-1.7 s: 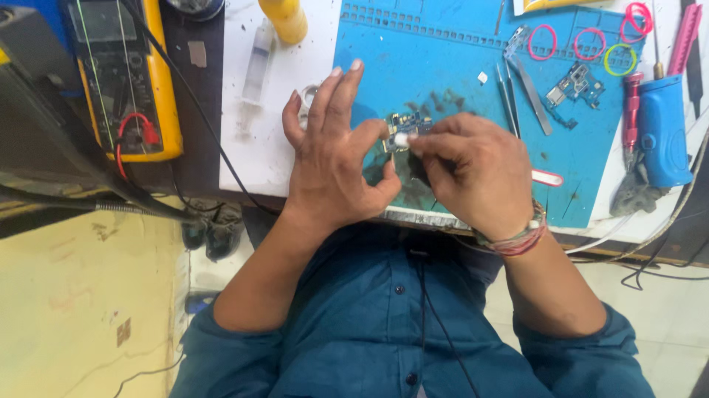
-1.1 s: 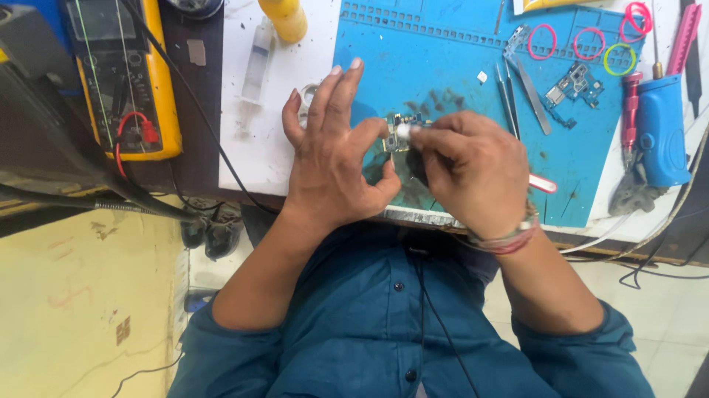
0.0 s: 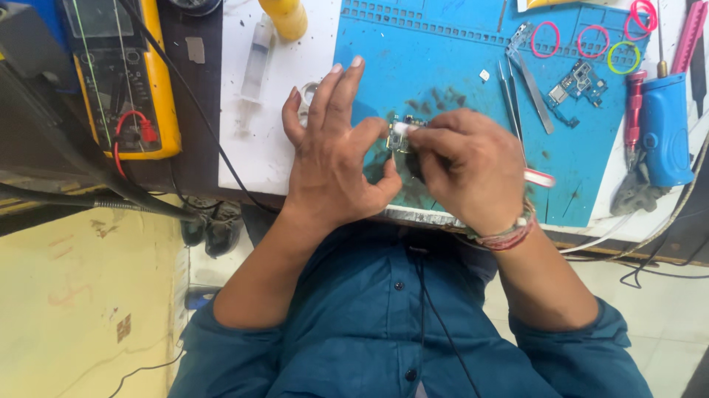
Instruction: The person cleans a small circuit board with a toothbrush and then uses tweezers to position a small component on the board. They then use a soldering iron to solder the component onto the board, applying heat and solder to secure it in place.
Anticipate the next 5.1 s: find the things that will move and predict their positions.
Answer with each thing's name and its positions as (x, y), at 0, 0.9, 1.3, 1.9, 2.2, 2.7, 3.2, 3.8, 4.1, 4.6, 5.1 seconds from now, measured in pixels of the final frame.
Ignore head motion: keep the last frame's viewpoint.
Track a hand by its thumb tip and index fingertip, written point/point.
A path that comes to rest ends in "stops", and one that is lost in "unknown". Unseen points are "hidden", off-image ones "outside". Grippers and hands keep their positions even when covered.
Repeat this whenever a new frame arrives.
small circuit board: (407, 133) (414, 160) (406, 149) stops
white and red toothbrush: (475, 156) (484, 157) (468, 161) (472, 163) (474, 160) (486, 165) (473, 169) (472, 138) (472, 133) (463, 147) (468, 145)
left hand: (387, 166)/(376, 142) (392, 170)/(386, 140) (411, 187)/(383, 134) stops
right hand: (420, 147)/(408, 138) (415, 159)/(418, 150) (414, 156)/(416, 149) (407, 152)/(413, 147) (408, 153)/(415, 148) (413, 160)/(419, 153) (411, 164)/(416, 158) (419, 158)/(407, 149) (419, 156)/(407, 149) (415, 160)/(406, 156) (420, 155)/(408, 150)

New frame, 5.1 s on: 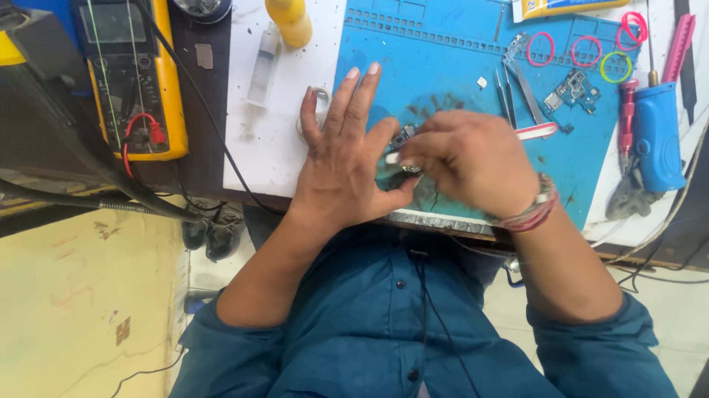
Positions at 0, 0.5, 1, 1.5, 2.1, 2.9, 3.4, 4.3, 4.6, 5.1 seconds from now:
small circuit board: (407, 148) (411, 148) (414, 146) (418, 148) (420, 140) (420, 139) (419, 136) (422, 136) (425, 141) (426, 141)
white and red toothbrush: (472, 144) (484, 137) (486, 132) (508, 171) (487, 173) (491, 170) (488, 166) (481, 174) (505, 183) (566, 140)
left hand: (413, 180)/(388, 136) (411, 179)/(389, 131) (410, 177)/(388, 131) (399, 176)/(411, 113) (401, 170)/(398, 138) stops
right hand: (424, 154)/(413, 149) (422, 152)/(413, 147) (416, 145)/(412, 136) (464, 151)/(471, 146) (435, 155)/(438, 149) (418, 162)/(423, 158) (425, 149)/(430, 146) (421, 154)/(424, 151) (435, 176)/(442, 170) (524, 149)/(542, 150)

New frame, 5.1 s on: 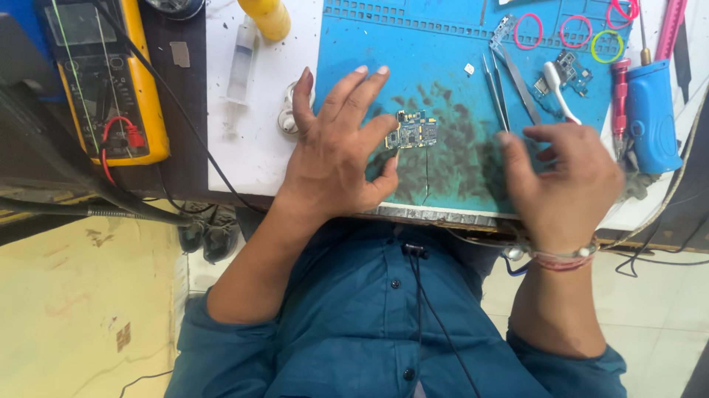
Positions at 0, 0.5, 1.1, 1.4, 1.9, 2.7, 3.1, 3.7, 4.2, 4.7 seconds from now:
small circuit board: (412, 130) (412, 130) (411, 127) (409, 127) (408, 129) (406, 126) (401, 122) (403, 112) stops
straight metal tweezers: (496, 95) (554, 137) (471, 180) (450, 180) (442, 172) (455, 170) (437, 139) (462, 142) (467, 131) (467, 130)
white magnifying loupe: (290, 112) (290, 112) (290, 112) (290, 112) (290, 112) (290, 112) (290, 112) (388, 135) (402, 141) (401, 141)
left hand: (390, 161)/(387, 130) (392, 160)/(387, 120) (392, 160)/(388, 112) (392, 159)/(387, 115) (392, 161)/(387, 116) (392, 153)/(380, 122) (320, 126)/(272, 97) (390, 153)/(375, 113) (405, 157)/(394, 124) (406, 156)/(392, 123)
right hand: (514, 135)/(532, 136) (569, 139)/(578, 146) (444, 160)/(453, 146) (426, 165)/(435, 155) (418, 166)/(425, 154) (428, 159)/(432, 145) (398, 155)/(427, 103) (442, 140)/(439, 122) stops

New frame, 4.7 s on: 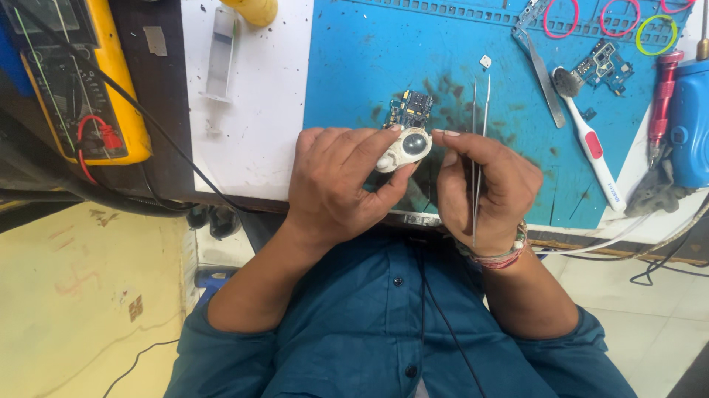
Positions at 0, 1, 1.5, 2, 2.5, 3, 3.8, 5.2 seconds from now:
small circuit board: (410, 114) (410, 114) (410, 114) (410, 114) (401, 132) (404, 125) stops
straight metal tweezers: (480, 158) (479, 159) (478, 160) (492, 158) (486, 196) (473, 194) stops
white magnifying loupe: (404, 149) (404, 151) (403, 152) (345, 117) (322, 105) stops
left hand: (409, 166)/(395, 130) (409, 168)/(395, 130) (409, 168)/(397, 132) (356, 135)/(329, 98) (396, 173)/(386, 144) (400, 169)/(389, 147) stops
right hand: (454, 147)/(450, 137) (454, 148)/(450, 137) (454, 150)/(449, 140) (472, 147)/(474, 130) (456, 164)/(462, 150) (446, 169)/(451, 151) (445, 167)/(453, 159) (443, 169)/(452, 161)

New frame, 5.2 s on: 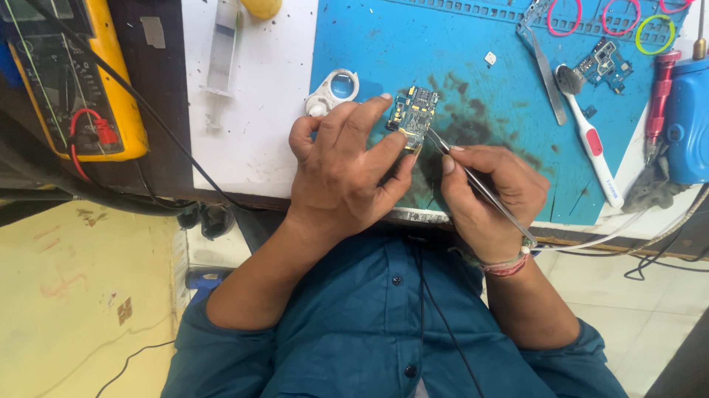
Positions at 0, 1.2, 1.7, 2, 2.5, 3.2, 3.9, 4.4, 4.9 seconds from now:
straight metal tweezers: (481, 185) (494, 184) (494, 183) (495, 182) (495, 183) (498, 169) (491, 179) (499, 183) (490, 182)
clear plastic syringe: (222, 53) (222, 53) (222, 53) (222, 53) (222, 53) (222, 53) (305, 148) (387, 138) (387, 136)
left hand: (410, 160)/(400, 137) (404, 155)/(399, 102) (404, 156)/(401, 110) (404, 156)/(400, 112) (405, 156)/(400, 116) (324, 115)/(290, 70) (319, 143)/(306, 113) (368, 155)/(376, 120) (370, 155)/(378, 120)
right hand: (450, 159)/(459, 151) (465, 154)/(477, 149) (466, 149)/(477, 148) (468, 151)/(476, 149) (471, 149)/(479, 149) (473, 150)/(489, 138) (462, 160)/(476, 144) (466, 161)/(475, 148) (457, 162)/(467, 147)

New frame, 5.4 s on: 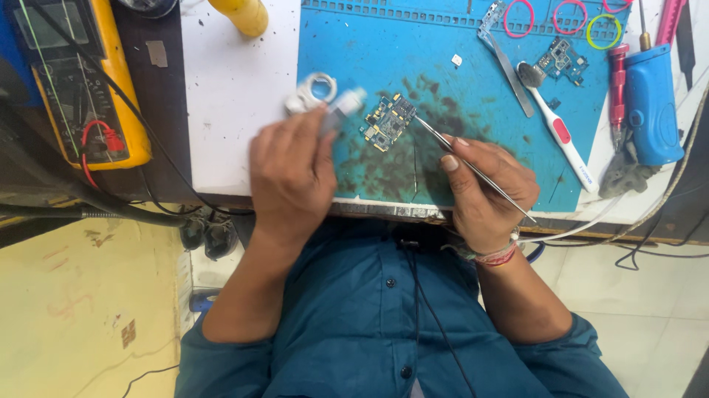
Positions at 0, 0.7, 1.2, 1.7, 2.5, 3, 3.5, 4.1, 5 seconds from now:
small circuit board: (388, 122) (387, 119) (385, 122) (384, 122) (374, 124) stops
straight metal tweezers: (474, 168) (462, 166) (458, 171) (458, 169) (498, 72) (535, 57) stops
white magnifying loupe: (311, 94) (293, 75) stops
clear plastic syringe: (338, 113) (274, 110) stops
black soldering iron: hidden hidden hidden hidden hidden hidden hidden (492, 186) (458, 195)
left hand: (325, 133)/(319, 103) (387, 155)/(379, 129) (380, 159)/(375, 139) (382, 160)/(375, 138) (364, 160)/(353, 130) unknown
right hand: (447, 157)/(455, 140) (442, 152)/(444, 141) (437, 157)/(439, 144) (436, 156)/(439, 143) (454, 146)/(520, 100) (460, 151)/(494, 125) (464, 155)/(490, 136) (478, 178)/(497, 158) (433, 175)/(445, 168)

